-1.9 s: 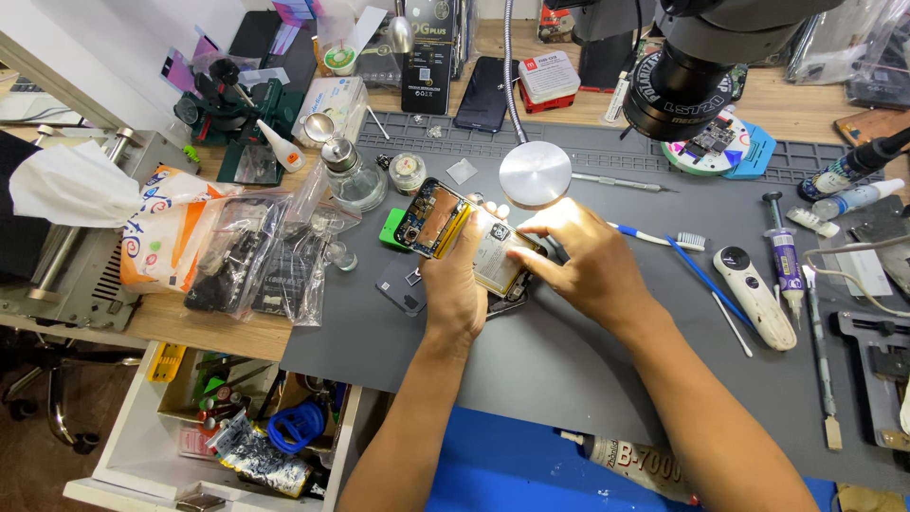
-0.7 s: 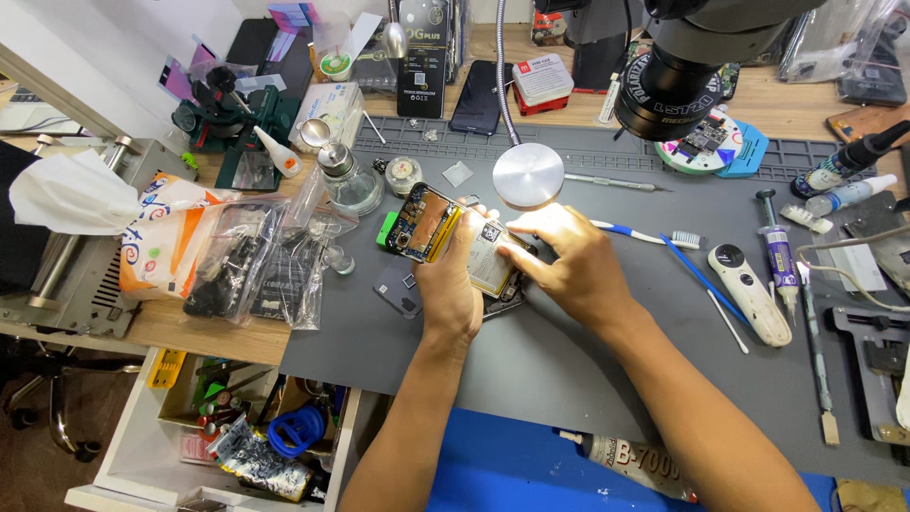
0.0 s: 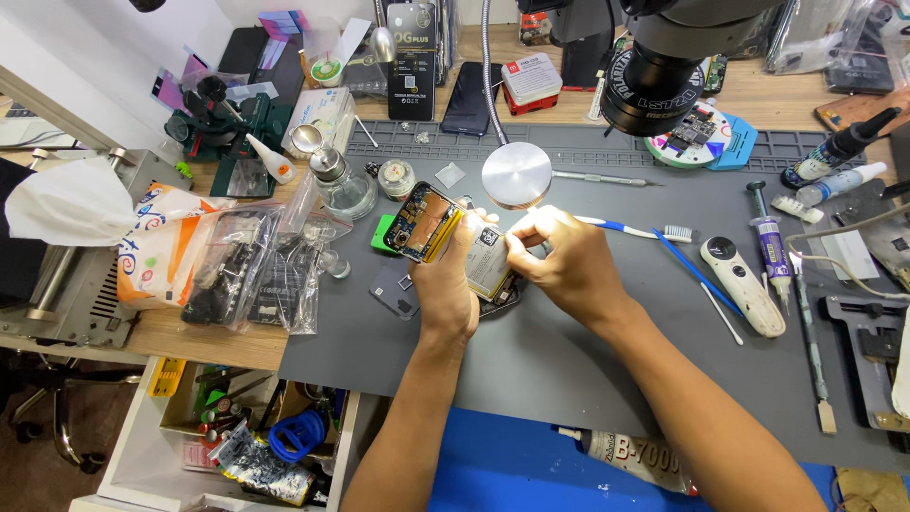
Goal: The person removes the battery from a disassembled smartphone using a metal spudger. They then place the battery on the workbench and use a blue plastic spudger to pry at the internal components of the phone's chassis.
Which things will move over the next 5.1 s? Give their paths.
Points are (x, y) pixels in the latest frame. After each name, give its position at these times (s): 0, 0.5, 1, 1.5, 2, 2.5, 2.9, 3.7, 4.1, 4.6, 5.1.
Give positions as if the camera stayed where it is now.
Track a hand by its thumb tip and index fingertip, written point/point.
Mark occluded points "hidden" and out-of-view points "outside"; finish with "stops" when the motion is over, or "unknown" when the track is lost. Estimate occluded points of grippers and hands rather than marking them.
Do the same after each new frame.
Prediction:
opened smartphone chassis: (441, 238) (432, 238) (446, 235) (457, 236) (477, 250) (451, 238) (460, 238) stops
left hand: (469, 215)/(457, 198) (455, 215)/(443, 197) (475, 216)/(463, 196) (495, 226)/(474, 204) (486, 228)/(476, 203) (477, 222)/(467, 191) (492, 224)/(474, 186) (497, 229)/(483, 196) (508, 229)/(483, 189) (499, 223)/(474, 187) (501, 233)/(471, 197)
right hand: (509, 238)/(516, 243) (501, 239)/(499, 232) (518, 243)/(525, 246) (502, 251)/(510, 233) (513, 236)/(508, 241) (505, 245)/(502, 241) (517, 254)/(510, 251) (518, 254)/(508, 252) (512, 245)/(518, 241) (505, 248)/(507, 241) (522, 233)/(528, 236)

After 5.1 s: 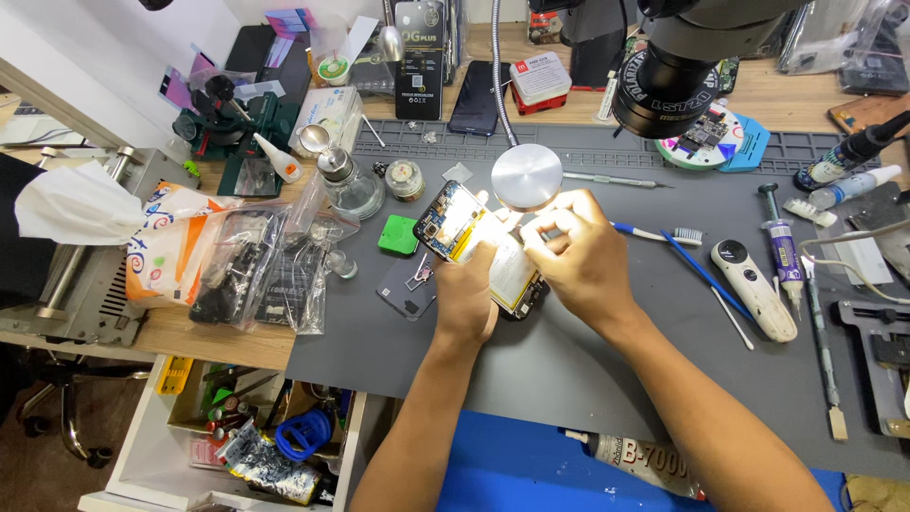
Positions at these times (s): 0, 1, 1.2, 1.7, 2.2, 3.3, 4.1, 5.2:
opened smartphone chassis: (472, 242) (593, 438) (599, 434) (572, 342) (566, 334) (586, 368) (582, 369) (579, 376)
yellow-edged phone battery: (500, 265) (597, 416) (603, 410) (574, 328) (567, 329) hidden (605, 353) (600, 355)
left hand: (510, 235)/(479, 198) (594, 447)/(591, 377) (585, 432)/(603, 377) (569, 381)/(565, 318) (535, 369)/(560, 331) (612, 381)/(601, 298) (605, 365)/(614, 306) (594, 389)/(616, 316)
right hand: (531, 235)/(536, 238) (588, 366)/(565, 333) (588, 361)/(563, 324) (557, 365)/(571, 350) (546, 365)/(570, 360) (588, 421)/(602, 387) (587, 380)/(598, 416) (588, 393)/(618, 426)

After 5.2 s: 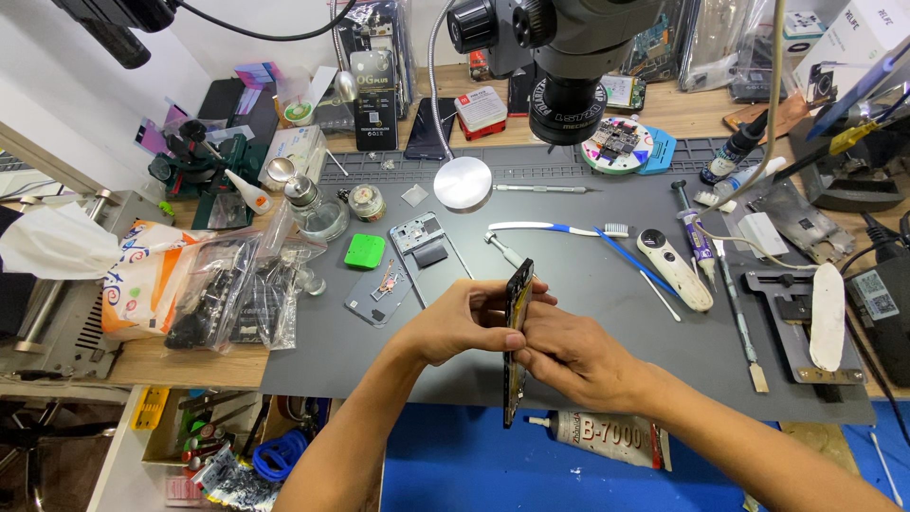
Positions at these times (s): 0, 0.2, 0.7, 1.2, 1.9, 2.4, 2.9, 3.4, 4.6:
opened smartphone chassis: (515, 341) (514, 341) (518, 340) (516, 337) (516, 336) (514, 336) (514, 335) (514, 334) (507, 314)
yellow-edged phone battery: (522, 313) (521, 314) (526, 311) (526, 309) (524, 307) (524, 309) (525, 309) (527, 309) (550, 277)
left hand: (524, 347)/(545, 290) (523, 345)/(546, 287) (525, 342)/(549, 289) (526, 341)/(547, 289) (525, 339)/(546, 291) (524, 338)/(546, 294) (523, 338)/(546, 292) (524, 337)/(546, 294) (526, 285)/(526, 276)
right hand: (513, 344)/(543, 372) (511, 347)/(543, 376) (514, 343)/(547, 372) (515, 342)/(545, 370) (517, 342)/(545, 372) (519, 343)/(550, 371) (519, 342)/(552, 371) (523, 339)/(552, 369) (568, 287)/(600, 242)

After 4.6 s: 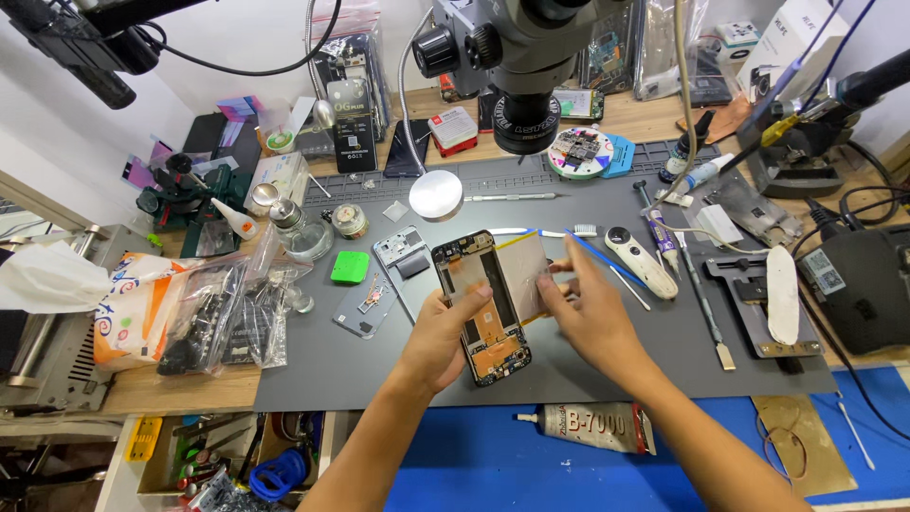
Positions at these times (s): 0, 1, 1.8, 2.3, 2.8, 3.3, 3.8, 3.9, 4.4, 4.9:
opened smartphone chassis: (482, 309) (528, 352) (536, 353) (554, 367) (506, 361) stops
yellow-edged phone battery: (525, 276) (551, 301) (629, 290) (609, 276) (518, 304) (430, 284) (453, 289) (453, 290) (451, 282) (455, 281)
blue and white toothbrush: (535, 232) (535, 232) (535, 232) (535, 232) (535, 232) (513, 199) (470, 259) (469, 260) (451, 301) (444, 310)
left hand: (498, 282)/(499, 275) (527, 307)/(520, 283) (531, 322)/(524, 276) (568, 343)/(573, 310) (490, 301)/(498, 290) (440, 307)/(431, 271) (465, 318)/(452, 277) (466, 318)/(452, 276) (463, 315)/(452, 276) (465, 319)/(459, 279)
right hand: (540, 283)/(568, 240) (530, 314)/(511, 286) (661, 276)/(615, 258) (612, 297)/(609, 259) (523, 278)/(520, 277) (514, 204)/(521, 199) (469, 263)/(463, 257) (468, 266)/(465, 260) (457, 308)/(453, 304) (464, 313)/(459, 318)

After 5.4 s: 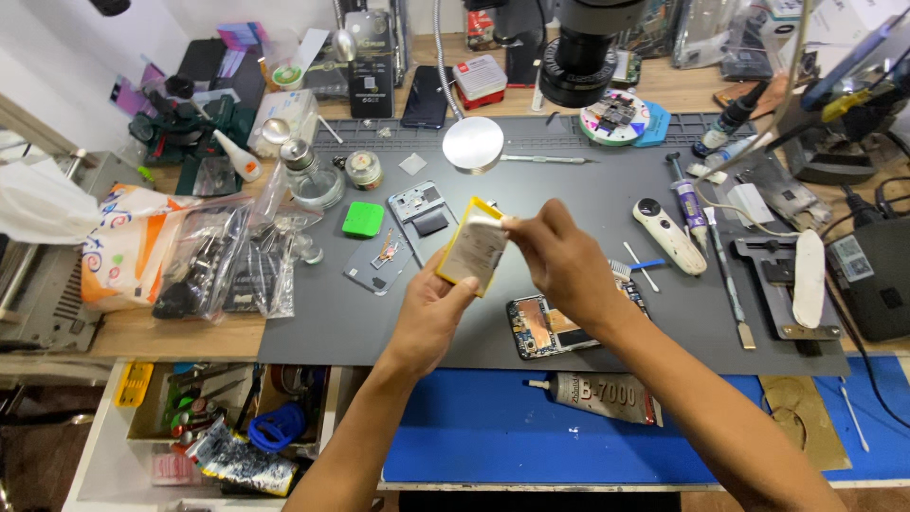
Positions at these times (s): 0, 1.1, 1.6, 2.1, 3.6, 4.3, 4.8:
yellow-edged phone battery: (473, 247) (440, 253) (442, 252) (437, 248) (443, 255) (476, 262) (420, 224)
blue and white toothbrush: (506, 225) (499, 239) (463, 267) (463, 263) (498, 208) (615, 182) (615, 182)
left hand: (478, 281)/(472, 239) (429, 255)/(439, 230) (421, 253)/(437, 228) (409, 251)/(431, 225) (402, 255)/(434, 229) (474, 300)/(464, 237) (411, 241)/(410, 227)
right hand: (513, 235)/(509, 230) (500, 244)/(497, 231) (475, 275)/(474, 270) (477, 271)/(480, 270) (502, 217)/(503, 218) (478, 274)/(475, 269) (451, 232)/(463, 199)

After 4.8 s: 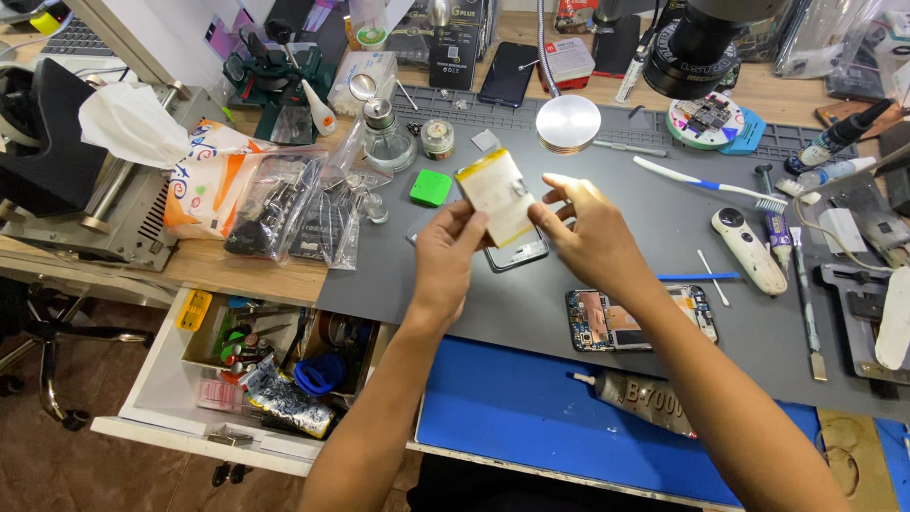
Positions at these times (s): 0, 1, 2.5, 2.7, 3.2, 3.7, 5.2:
opened smartphone chassis: (640, 317) (640, 317) (640, 317) (640, 317) (640, 317) (640, 317) (626, 306)
yellow-edged phone battery: (498, 196) (412, 186) (424, 185) (421, 183) (472, 198) (517, 153) (547, 154)
silver phone midframe: (512, 247) (509, 184) (512, 155) stops
small silver screwdriver: hidden hidden hidden (581, 203) (662, 191) stops
left hand: (485, 212)/(485, 199) (392, 195)/(396, 184) (407, 195)/(404, 183) (406, 194)/(401, 181) (476, 218)/(455, 197) (461, 218)/(441, 196) (570, 345)/(578, 243)
right hand: (531, 208)/(545, 178) (497, 234)/(553, 185) (560, 199)/(578, 171) (589, 212)/(598, 208) (491, 245)/(495, 188) (518, 178)/(537, 141) (638, 293)/(634, 284)

